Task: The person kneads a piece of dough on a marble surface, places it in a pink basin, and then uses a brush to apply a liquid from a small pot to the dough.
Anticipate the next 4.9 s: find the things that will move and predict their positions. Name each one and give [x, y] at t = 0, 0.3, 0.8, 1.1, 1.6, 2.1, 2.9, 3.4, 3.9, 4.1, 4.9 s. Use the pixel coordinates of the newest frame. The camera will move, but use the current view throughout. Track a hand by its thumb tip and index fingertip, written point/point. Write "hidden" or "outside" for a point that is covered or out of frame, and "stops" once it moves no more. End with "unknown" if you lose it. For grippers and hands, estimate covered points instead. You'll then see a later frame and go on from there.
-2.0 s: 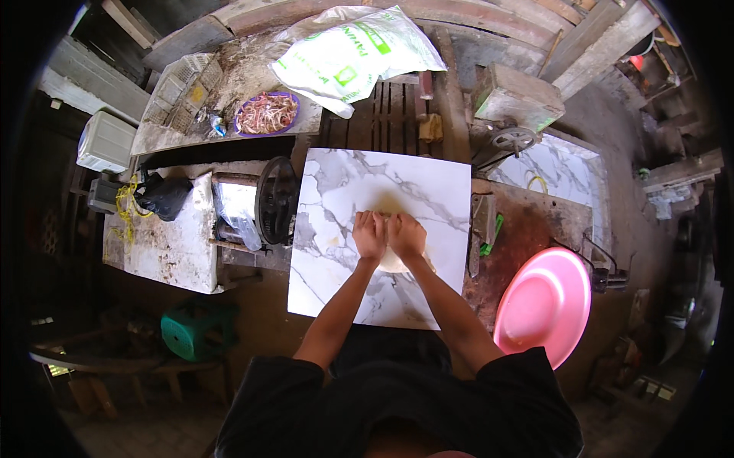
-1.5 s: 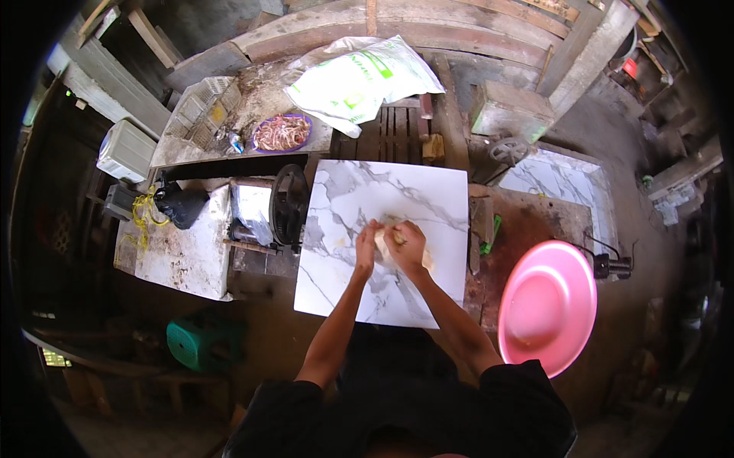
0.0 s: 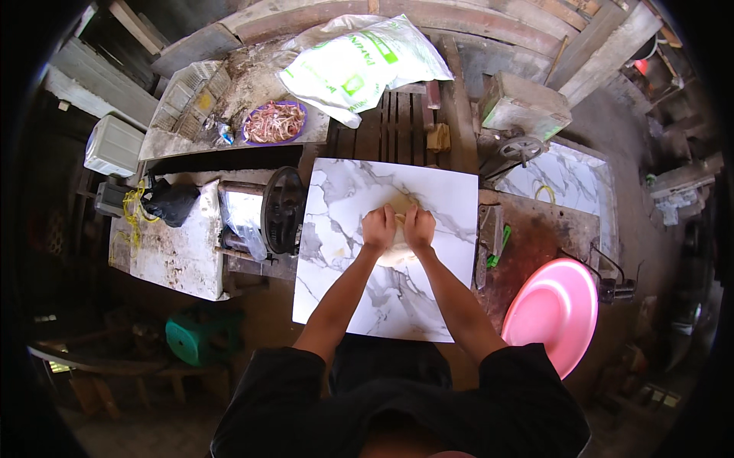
pale yellow dough: [398, 237] [396, 225] [398, 249] [398, 249] [398, 251] [395, 241] [396, 259] [398, 231] [394, 219] [397, 227] [396, 249]
left hand: [390, 211]/[391, 218] [393, 225]/[393, 222] [396, 239]/[398, 232] [391, 232]/[389, 239] [390, 226]/[388, 237] [384, 222]/[389, 224] [385, 244]/[389, 248] [385, 216]/[385, 226] [390, 214]/[388, 213] [390, 221]/[388, 225] [384, 236]/[386, 239]
right hand: [412, 210]/[408, 220] [405, 226]/[407, 219] [401, 241]/[399, 233] [403, 236]/[402, 241] [407, 229]/[408, 238] [405, 229]/[406, 232] [404, 243]/[405, 250] [402, 215]/[406, 221] [395, 220]/[396, 210] [397, 225]/[402, 222] [408, 230]/[410, 237]

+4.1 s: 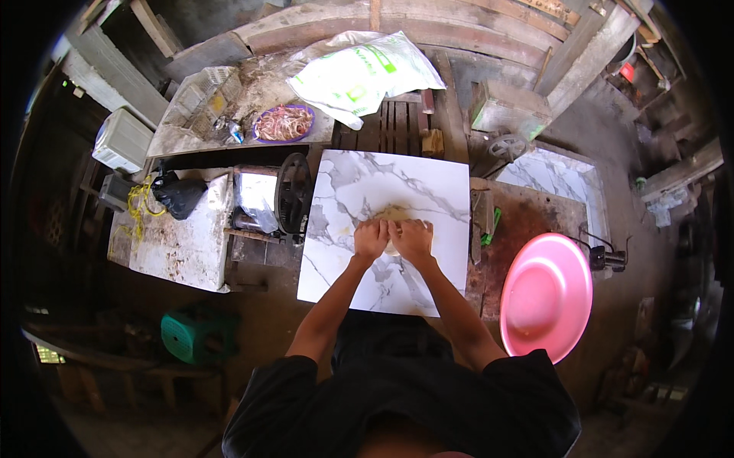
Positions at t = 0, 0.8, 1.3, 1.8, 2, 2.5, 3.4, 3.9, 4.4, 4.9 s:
pale yellow dough: [392, 234] [392, 254] [394, 226] [392, 232] [394, 244] [394, 261] [396, 241] [392, 264] [392, 258] [395, 227]
left hand: [386, 228]/[384, 232] [380, 241]/[382, 245] [383, 215]/[381, 220] [390, 223]/[386, 228] [387, 235]/[384, 239] [382, 253]/[385, 252] [392, 228]/[388, 231] [385, 260]/[387, 261] [384, 247]/[384, 254] [389, 217]/[387, 225]
right hand: [392, 231]/[397, 229] [404, 236]/[405, 243] [404, 215]/[407, 219] [394, 225]/[397, 226] [399, 237]/[403, 237] [404, 245]/[405, 252] [401, 239]/[402, 239] [400, 260]/[399, 261] [399, 244]/[401, 249] [404, 216]/[404, 218]

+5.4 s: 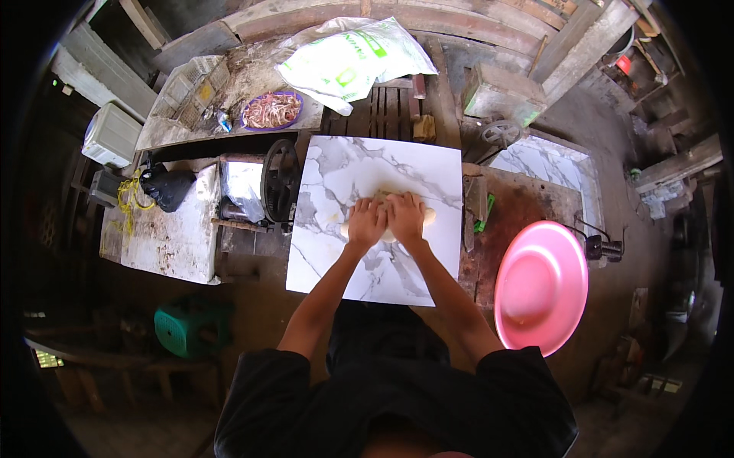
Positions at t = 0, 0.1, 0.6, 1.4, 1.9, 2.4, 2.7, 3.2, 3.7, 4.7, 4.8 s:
pale yellow dough: [388, 219] [387, 226] [385, 247] [385, 224] [389, 240] [387, 252] [387, 221] [387, 202] [388, 216] [387, 219] [388, 212]
left hand: [382, 212]/[380, 214] [379, 226]/[379, 229] [374, 238]/[373, 243] [376, 225]/[376, 226] [382, 239]/[381, 242] [377, 248]/[376, 250] [378, 208]/[375, 214] [380, 213]/[377, 207] [383, 213]/[378, 217] [378, 197]/[373, 192] [381, 203]/[376, 195]
right hand: [391, 205]/[393, 203] [388, 218]/[388, 211] [388, 236]/[390, 238] [395, 226]/[396, 222] [393, 237]/[394, 234] [391, 246]/[391, 246] [387, 204]/[389, 207] [394, 213]/[395, 208] [389, 211]/[393, 216] [391, 201]/[392, 199] [392, 205]/[394, 196]

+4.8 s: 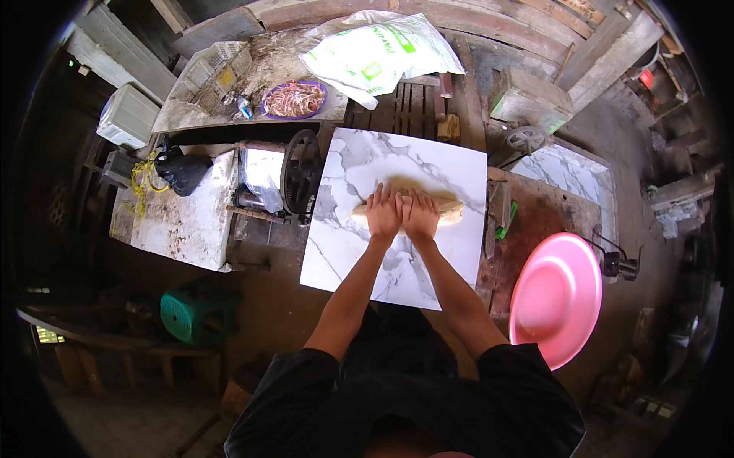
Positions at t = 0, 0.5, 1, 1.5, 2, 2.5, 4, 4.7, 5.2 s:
pale yellow dough: [405, 211] [402, 225] [401, 242] [404, 230] [402, 213] [402, 232] [402, 233] [410, 233] [407, 228]
left hand: [398, 201]/[393, 192] [387, 223]/[388, 226] [389, 223]/[384, 215] [389, 194]/[382, 180] [394, 218]/[390, 203] [387, 228]/[383, 227] [393, 201]/[384, 188] [406, 243]/[400, 221] [397, 204]/[382, 180]
right hand: [409, 204]/[411, 195] [410, 230]/[412, 223] [403, 227]/[414, 205] [408, 195]/[418, 176] [401, 218]/[403, 209] [406, 239]/[406, 235] [401, 202]/[406, 187] [412, 252]/[415, 232] [408, 211]/[413, 189]

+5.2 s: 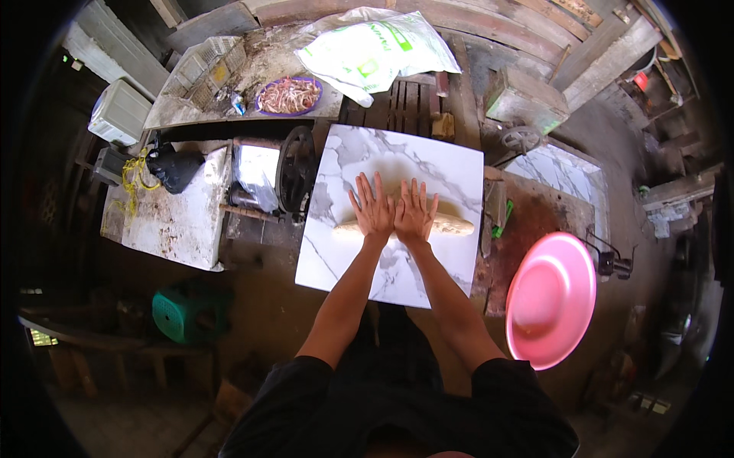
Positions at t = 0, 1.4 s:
left hand: [390, 201]/[375, 177] [399, 235]/[392, 213]
right hand: [401, 208]/[406, 187] [403, 241]/[407, 222]

